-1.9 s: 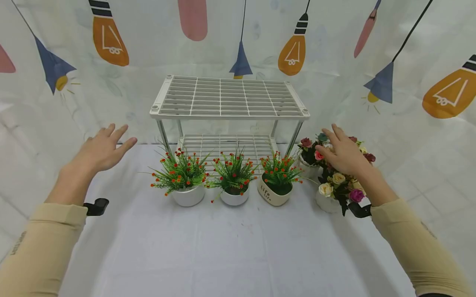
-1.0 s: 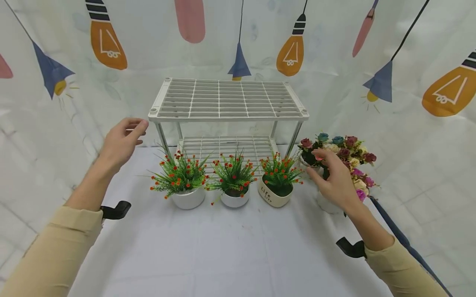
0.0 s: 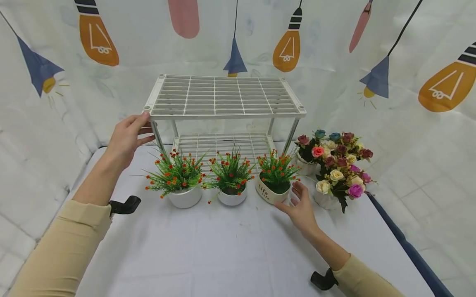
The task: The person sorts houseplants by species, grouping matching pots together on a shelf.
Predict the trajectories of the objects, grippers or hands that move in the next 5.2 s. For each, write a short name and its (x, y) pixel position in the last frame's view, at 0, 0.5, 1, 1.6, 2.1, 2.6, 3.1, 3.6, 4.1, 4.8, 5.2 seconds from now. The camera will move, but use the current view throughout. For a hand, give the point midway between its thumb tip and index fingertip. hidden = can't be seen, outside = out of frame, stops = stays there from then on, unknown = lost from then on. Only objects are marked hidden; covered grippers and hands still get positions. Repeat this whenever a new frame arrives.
grass plant in cream 'Life' pot: (274, 180) (275, 179) (279, 179) (290, 163) (287, 138) (258, 93) (221, 75) (194, 70) (185, 67) stops
right hand: (280, 192) (271, 187) (275, 188) (285, 173) (281, 146) (255, 106) (217, 84) (189, 75) (181, 71) (196, 89) (205, 112)

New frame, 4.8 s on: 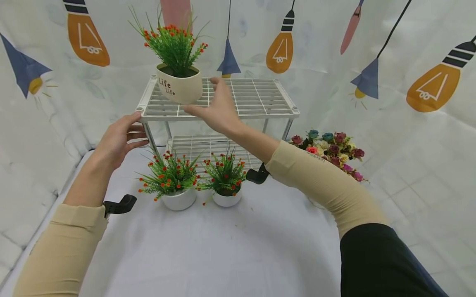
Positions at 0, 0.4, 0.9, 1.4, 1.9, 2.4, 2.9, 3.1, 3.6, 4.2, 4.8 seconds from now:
grass plant in round white pot: (226, 183) (226, 183) (226, 183) (226, 183) (226, 183) (226, 183) (227, 183) (226, 183) (232, 178) (243, 163) (252, 139)
right hand: (189, 90) (199, 113) (226, 137) (252, 160) (243, 186) (229, 189) (225, 186) (225, 186) (229, 183) (240, 170) (254, 144)

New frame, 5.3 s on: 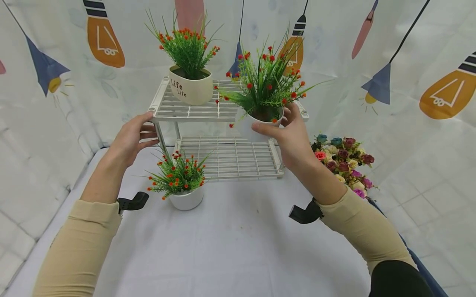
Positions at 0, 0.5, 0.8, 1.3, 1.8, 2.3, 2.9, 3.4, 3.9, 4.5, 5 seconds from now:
grass plant in round white pot: (262, 103) (253, 78) (247, 71) (239, 69) stops
right hand: (262, 111) (251, 82) (245, 74) (234, 73) (239, 74) (241, 82) (226, 134) (213, 174) (190, 188) (179, 188) (181, 188)

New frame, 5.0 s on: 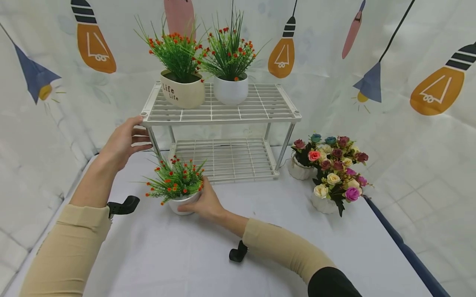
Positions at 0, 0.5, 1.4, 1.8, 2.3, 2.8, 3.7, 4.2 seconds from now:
grass plant in textured white pot: (181, 188) (189, 187) (231, 169) (250, 149) (278, 105) (284, 78) (270, 70) (270, 69)
right hand: (176, 191) (187, 190) (222, 173) (244, 153) (273, 107) (282, 79) (267, 73) (283, 81)

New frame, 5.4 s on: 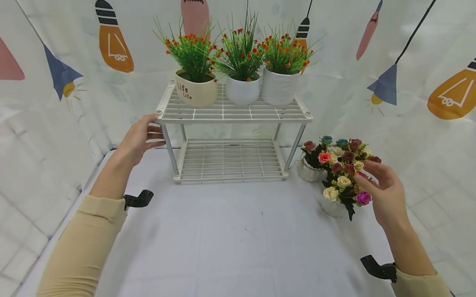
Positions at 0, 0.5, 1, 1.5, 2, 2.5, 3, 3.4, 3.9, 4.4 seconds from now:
potted magenta and cream roses: (343, 191) (343, 191) (343, 191) (342, 191) (341, 192) (327, 180) (290, 166) (258, 160) (232, 156) (217, 149)
right hand: (356, 169) (383, 204) (351, 206) (334, 198) (335, 196) (321, 185) (282, 174) (251, 167) (223, 161) (209, 152)

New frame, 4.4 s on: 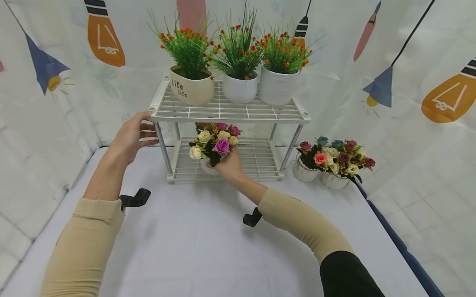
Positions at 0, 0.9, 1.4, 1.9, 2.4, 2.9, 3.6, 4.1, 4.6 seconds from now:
potted magenta and cream roses: (213, 148) (188, 147) stops
right hand: (205, 151) (180, 149) (185, 155) (200, 160) (215, 167) (248, 173) (291, 177) (306, 169) (301, 165)

